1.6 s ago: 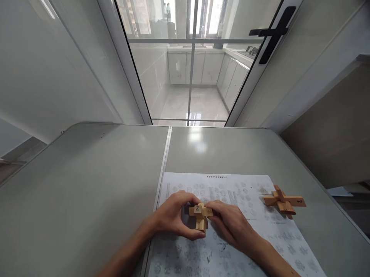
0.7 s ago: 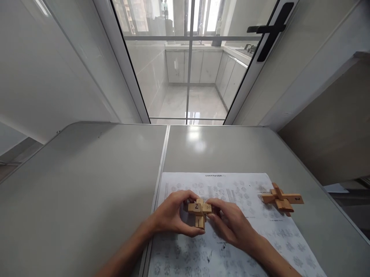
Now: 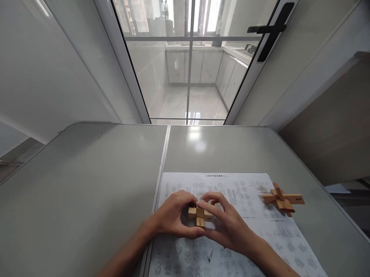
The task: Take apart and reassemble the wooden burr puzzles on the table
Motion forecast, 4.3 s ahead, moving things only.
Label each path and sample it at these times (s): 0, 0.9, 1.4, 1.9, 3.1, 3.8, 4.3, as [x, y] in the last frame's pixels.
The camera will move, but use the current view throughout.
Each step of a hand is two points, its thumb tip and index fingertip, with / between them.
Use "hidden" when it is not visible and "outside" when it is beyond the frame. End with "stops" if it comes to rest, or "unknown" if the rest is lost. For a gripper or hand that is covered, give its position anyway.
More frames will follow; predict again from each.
small pale notched block marked 1: [201, 218] [209, 213] [208, 200] [206, 203] stops
small pale notched block marked 2: [199, 212] [193, 204] [195, 194] [196, 193] [198, 195] [201, 203] [202, 205]
small pale notched block: [198, 211] [192, 209] [195, 201] [196, 201] [198, 204] [201, 211] [202, 213]
left hand: [205, 236]/[198, 214] [198, 219]/[193, 206] [200, 215]/[195, 193] [200, 216]/[196, 190] [202, 217]/[199, 191] [202, 228]/[201, 200] [202, 229]/[202, 201]
right hand: [203, 226]/[199, 204] [211, 221]/[210, 200] [208, 210]/[207, 189] [204, 211]/[205, 191] [210, 206]/[206, 194] [212, 207]/[206, 203] [212, 207]/[206, 207]

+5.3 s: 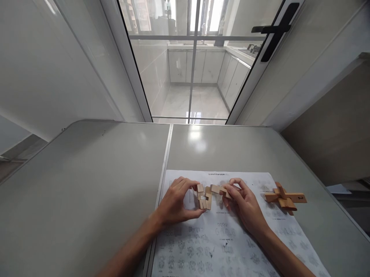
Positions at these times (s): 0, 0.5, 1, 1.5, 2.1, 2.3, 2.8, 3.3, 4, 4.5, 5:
small pale notched block marked 1: [208, 199] [208, 199] [207, 197] [199, 201] [185, 184] [179, 178] [169, 176] stops
small pale notched block marked 2: [220, 191] [218, 205] [213, 198] [205, 201] [190, 183] [183, 176] [173, 173] stops
small pale notched block: [201, 198] [201, 198] [199, 198] [193, 201] [180, 187] [174, 182] [166, 180] stops
left hand: [202, 210]/[200, 190] [199, 210]/[202, 190] [201, 212]/[204, 187] [205, 218]/[206, 185] [192, 192]/[189, 178] [184, 183]/[178, 169] [176, 177]/[168, 166] [199, 200]/[201, 190] [206, 212]/[210, 211] stops
right hand: [228, 185]/[230, 189] [218, 192]/[216, 197] [219, 193]/[212, 189] [220, 194]/[212, 186] [219, 192]/[215, 193] [219, 192]/[215, 194] [219, 191]/[215, 195] [219, 191]/[215, 195] [220, 193]/[219, 200] [259, 177]/[258, 187] [295, 178]/[269, 183]

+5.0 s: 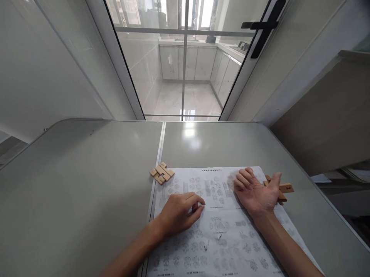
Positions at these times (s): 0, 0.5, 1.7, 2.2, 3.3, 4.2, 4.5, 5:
brown wooden slat with cross-shaped slot: [280, 195] [279, 192] [227, 207] [213, 214] [202, 198] [204, 203] stops
brown slotted wooden slat marked 2: [280, 189] [278, 183] [237, 198] [220, 207] [201, 196] [202, 202] stops
brown wooden slat with side notch: [271, 182] [266, 182] [240, 195] [222, 204] [202, 199] [204, 204] stops
left hand: [200, 208]/[203, 208] [200, 207]/[203, 208] [200, 208]/[203, 208] [199, 215]/[204, 188] [205, 214]/[200, 179] [206, 221]/[205, 184] [210, 227]/[206, 186] [210, 225]/[206, 185]
right hand: [282, 171]/[259, 177] [263, 170]/[257, 171] [215, 201]/[213, 201] [214, 206]/[221, 207] [216, 190]/[213, 202] [211, 196]/[211, 213] [210, 198]/[212, 216] [211, 199]/[214, 216]

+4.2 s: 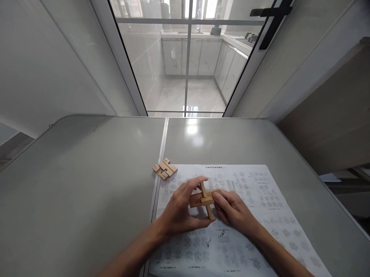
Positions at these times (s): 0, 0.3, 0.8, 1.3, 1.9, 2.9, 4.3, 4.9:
brown wooden slat with cross-shaped slot: [207, 200] [207, 201] [208, 202] [208, 203] [203, 197] [200, 201] [212, 194] [211, 187]
brown slotted wooden slat marked 2: [205, 199] [205, 199] [206, 200] [206, 200] [205, 197] [204, 200] [201, 194] [195, 189]
brown wooden slat with side notch: [206, 201] [207, 203] [207, 203] [207, 202] [205, 200] [203, 200] [200, 195] [196, 191]
left hand: [209, 218]/[209, 181] [212, 224]/[209, 183] [212, 222]/[210, 182] [209, 217]/[210, 182] [209, 216]/[205, 176] [209, 220]/[207, 180] [203, 198]/[203, 176] [202, 198]/[194, 170]
right hand: [214, 193]/[213, 210] [213, 195]/[215, 213] [214, 196]/[216, 213] [215, 197]/[218, 216] [214, 199]/[210, 194] [215, 201]/[211, 203] [213, 205]/[218, 175] [211, 200]/[217, 172]

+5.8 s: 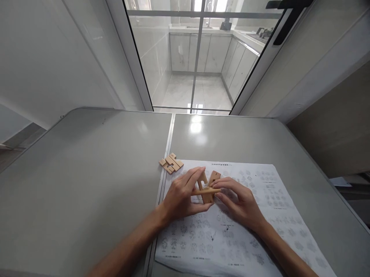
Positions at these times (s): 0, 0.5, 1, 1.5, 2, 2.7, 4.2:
brown slotted wooden slat marked 2: [206, 192] [207, 196] [207, 196] [207, 197] [216, 196] [224, 202] [221, 203]
left hand: [210, 200]/[208, 169] [210, 201]/[207, 168] [212, 200]/[209, 169] [211, 200]/[211, 173] [201, 185]/[211, 180] [199, 187]/[214, 184] [198, 185]/[211, 187]
right hand: [218, 193]/[213, 190] [219, 196]/[214, 194] [220, 196]/[215, 194] [219, 196]/[216, 195] [227, 187]/[222, 191] [236, 192]/[230, 196] [235, 202]/[232, 201]

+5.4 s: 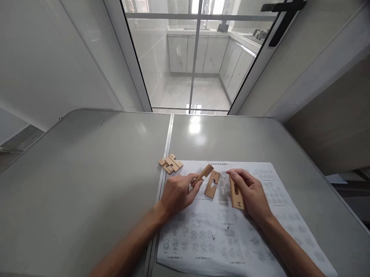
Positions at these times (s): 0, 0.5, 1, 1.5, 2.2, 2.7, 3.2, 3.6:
brown wooden slat with cross-shaped slot: [212, 185] [212, 185] [213, 186] [209, 191] [208, 194] [213, 199] [221, 199] [200, 203]
brown slotted wooden slat marked 2: [236, 192] [223, 192] [220, 194] [217, 199] [213, 202] [211, 203] [213, 198] [195, 201]
brown wooden slat with side notch: [202, 176] [200, 180] [202, 181] [203, 181] [202, 180] [201, 183] [206, 183] hidden
left hand: [200, 182]/[199, 182] [198, 183]/[200, 176] [200, 185]/[200, 183] [200, 184]/[200, 183] [198, 183]/[198, 181] [201, 192]/[200, 180] [214, 202]/[216, 180] [190, 206]/[200, 188]
right hand: [231, 173]/[227, 176] [225, 177]/[223, 177] [222, 178]/[220, 178] [220, 181]/[219, 183] [217, 182]/[216, 186] stops

